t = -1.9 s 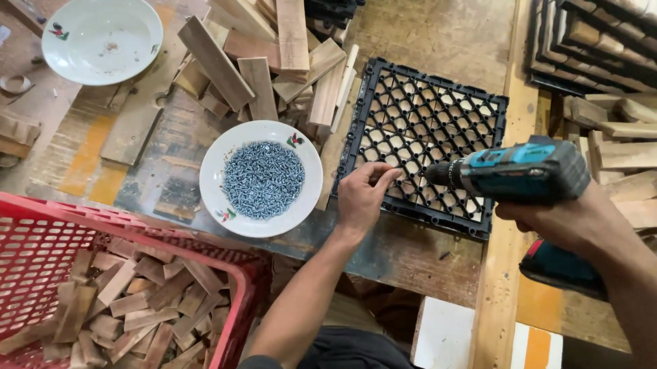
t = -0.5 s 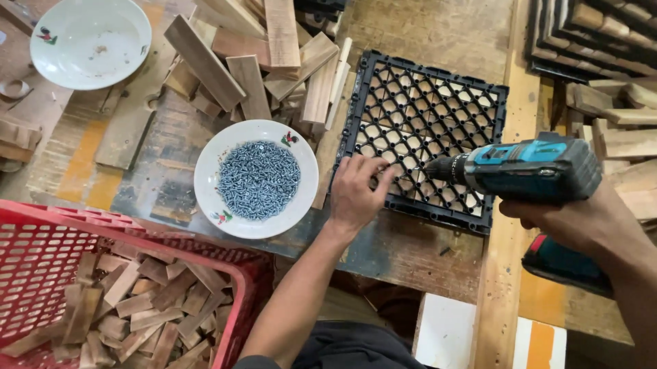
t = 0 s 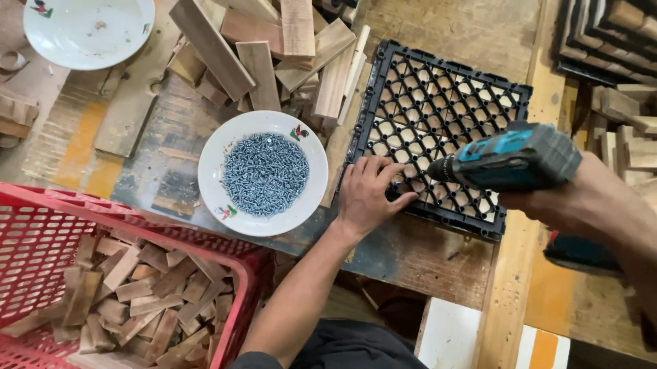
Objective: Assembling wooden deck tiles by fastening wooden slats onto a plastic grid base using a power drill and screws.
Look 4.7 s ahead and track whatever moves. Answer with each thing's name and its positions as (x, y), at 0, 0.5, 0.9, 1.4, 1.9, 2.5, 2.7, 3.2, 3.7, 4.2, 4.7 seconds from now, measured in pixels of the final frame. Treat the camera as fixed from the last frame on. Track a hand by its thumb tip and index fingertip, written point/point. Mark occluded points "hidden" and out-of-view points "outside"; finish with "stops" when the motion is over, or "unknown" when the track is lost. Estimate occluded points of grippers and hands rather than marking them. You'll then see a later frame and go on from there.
teal cordless drill: (513, 161) (507, 131) (534, 223) (576, 224) (631, 222) stops
wooden deck tile with black grid base: (441, 136) (442, 136) (444, 138) (442, 141) (444, 146) (439, 139) (438, 138) (440, 140) (446, 133) (547, 68) (505, 65)
left hand: (417, 194)/(401, 165) (407, 202)/(400, 173) (403, 191)/(397, 178) (407, 173)/(407, 172) (289, 169)/(282, 156) (383, 205)/(398, 158) (382, 196)/(390, 156) (375, 205)/(385, 151) (374, 189)/(389, 143) (464, 58)/(438, 14) (454, 46)/(407, 15)
right hand: (501, 202)/(505, 173) (498, 187)/(491, 150) (497, 243)/(486, 187) (561, 239)/(555, 177) (514, 221)/(524, 176) (478, 241)/(474, 186) (476, 240)/(470, 182) (480, 239)/(473, 183) (477, 232)/(478, 184) outside (538, 99)/(553, 86)

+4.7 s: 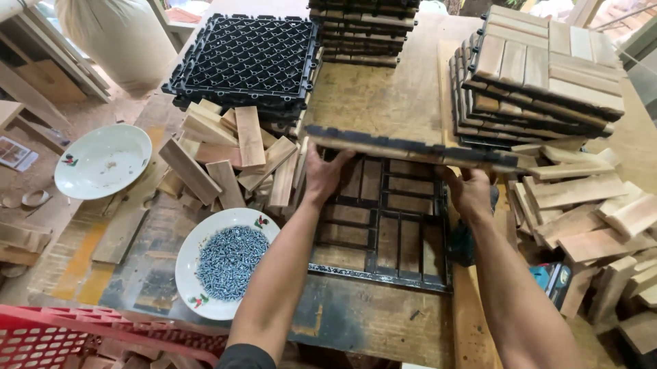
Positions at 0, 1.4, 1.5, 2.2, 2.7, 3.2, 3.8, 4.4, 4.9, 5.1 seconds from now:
wooden deck tile with black grid base: (411, 150) (391, 143) (392, 149) (390, 109) stops
left hand: (358, 145)/(326, 129) (326, 175)/(308, 151) (328, 164)/(312, 148) (341, 125)/(322, 127) (363, 166)/(347, 138) (378, 180)/(355, 151) (371, 194)/(352, 173) (369, 204)/(352, 186) stops
right hand: (440, 170)/(450, 158) (450, 183)/(460, 163) (455, 171)/(461, 158) (437, 145)/(460, 141) (409, 164)/(427, 148) (417, 172)/(428, 158) (414, 205)/(411, 189) (429, 216)/(433, 201) (434, 236)/(443, 225) (437, 234)/(444, 224)

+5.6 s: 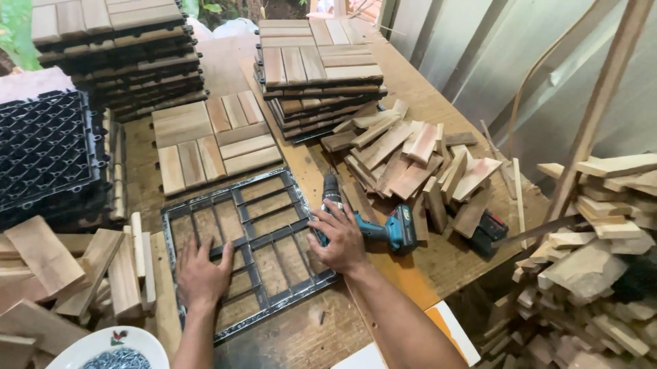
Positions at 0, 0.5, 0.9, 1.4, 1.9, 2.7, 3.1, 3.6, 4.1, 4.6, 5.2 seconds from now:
pinkish wooden slat: (423, 142) (423, 142) (423, 142) (423, 142) (423, 142) (369, 182) (269, 219) (275, 217) (276, 212) (264, 217) (264, 217)
wooden slat: hidden hidden hidden hidden hidden hidden (380, 143) (380, 143) (380, 143) (386, 142) (287, 169)
left hand: (232, 243)/(212, 234) (231, 242)/(212, 234) (233, 240)/(212, 234) (229, 239)/(207, 235) (233, 242)/(216, 235) (246, 242)/(235, 233) (267, 235)/(248, 216) (265, 232)/(256, 225) (285, 234)/(261, 221) (352, 207)/(340, 188) (297, 221)/(291, 209)
right hand: (308, 237)/(307, 224) (309, 236)/(308, 225) (310, 235)/(309, 223) (308, 234)/(307, 224) (334, 221)/(332, 203) (399, 176)/(399, 162) (303, 214)/(295, 219) (299, 216)/(299, 206) (303, 213)/(297, 190) (392, 157)/(376, 146) (301, 183)/(292, 162)

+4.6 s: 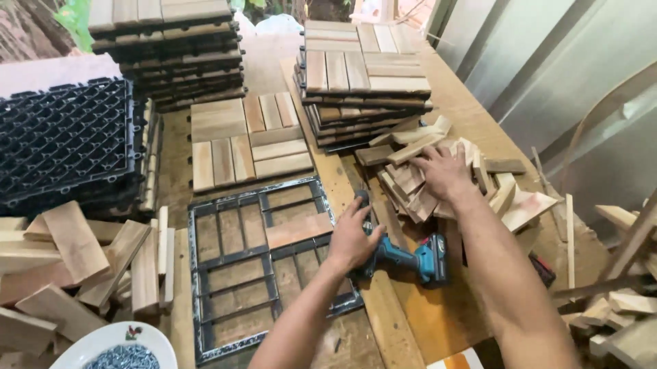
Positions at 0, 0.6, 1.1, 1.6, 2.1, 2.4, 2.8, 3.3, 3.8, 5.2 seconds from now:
wooden slat: (426, 162) (319, 180) (281, 208) (278, 213) (294, 212) stops
wooden slat: (415, 148) (415, 148) (415, 148) (415, 148) (410, 137) (369, 130) (292, 193) stops
left hand: (382, 229)/(371, 207) (323, 238)/(319, 225) (292, 235)/(269, 211) (285, 238)/(272, 217) (281, 251)/(270, 218) (285, 249)/(270, 216) (272, 241)/(250, 213) (277, 226)/(265, 199) (270, 228)/(265, 217) (307, 223)/(275, 197)
right hand: (430, 179)/(413, 164) (330, 196)/(324, 172) (298, 220)/(287, 212) (285, 237)/(283, 206) (395, 155)/(390, 147) (379, 134)/(378, 121) (308, 190)/(319, 183) (305, 194)/(311, 185) (319, 217)/(322, 216) (324, 211)/(316, 191)

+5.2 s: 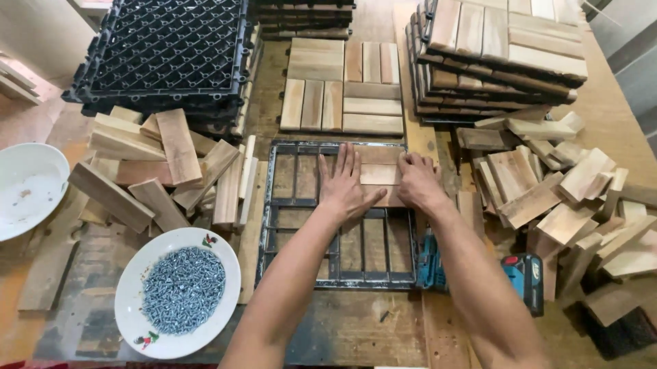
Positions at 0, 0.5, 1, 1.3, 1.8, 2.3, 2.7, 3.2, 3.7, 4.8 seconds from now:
wooden slat: (534, 200) (527, 218) (359, 228) (354, 238) (356, 239) stops
darker brown wooden slat: hidden hidden (579, 263) (579, 263) (579, 263) (579, 263) (565, 246) (581, 284) (377, 249) (376, 237)
wooden slat: (470, 212) (470, 212) (470, 212) (470, 212) (470, 212) (470, 212) (470, 212) (470, 212) (470, 212) (401, 239)
left hand: (388, 191)/(359, 154) (394, 208)/(366, 168) (349, 217)/(344, 190) (354, 236)/(348, 213) (375, 249)/(351, 213) (391, 257)/(363, 210) (521, 332)/(503, 254) (474, 270)/(468, 239) (366, 227)/(366, 203) (386, 238)/(382, 202)
right hand: (398, 182)/(396, 159) (512, 236)/(495, 198) (388, 262)/(353, 258) (361, 287)/(350, 264) (401, 282)/(386, 253) (479, 315)/(467, 275) (562, 248)/(594, 229) (627, 309)/(656, 291) (372, 291)/(384, 263) (387, 265)/(394, 242)

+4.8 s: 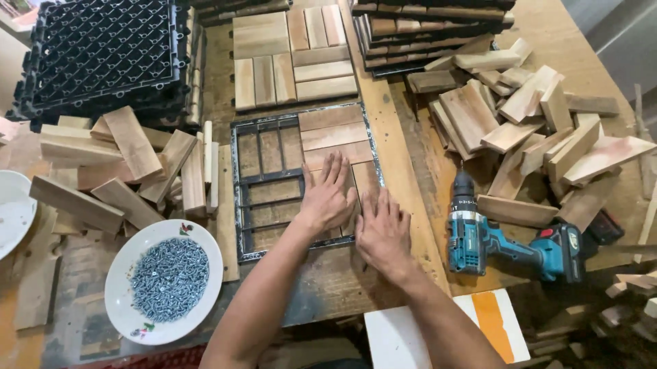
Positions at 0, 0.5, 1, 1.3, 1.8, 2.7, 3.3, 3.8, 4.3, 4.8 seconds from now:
wooden slat: (369, 190) (370, 211) (368, 193) stops
pale wooden slat: (511, 134) (511, 134) (500, 135) (347, 196) (272, 194) (267, 190) stops
wooden slat: (469, 116) (469, 116) (469, 116) (469, 116) (469, 116) (468, 109) (308, 205) (270, 218) (277, 208) (267, 213)
wooden slat: hidden hidden hidden (446, 130) (446, 130) (448, 120) (303, 229) (248, 261) (254, 244) (256, 259)
left hand: (355, 192)/(347, 160) (393, 173)/(393, 144) (431, 159)/(428, 143) (306, 169)/(305, 151) (262, 197)/(244, 185) (352, 205)/(319, 177) (298, 198)/(298, 195) (248, 223)/(234, 212) (264, 224)/(245, 202) (250, 219)/(243, 226)
right hand: (360, 217)/(364, 196) (389, 227)/(390, 195) (469, 139)/(503, 134) (360, 219)/(365, 193) (297, 204)/(288, 188) (448, 149)/(470, 113) (323, 225)/(316, 199) (304, 230)/(290, 211) (295, 222)/(297, 210) (277, 282)/(272, 247)

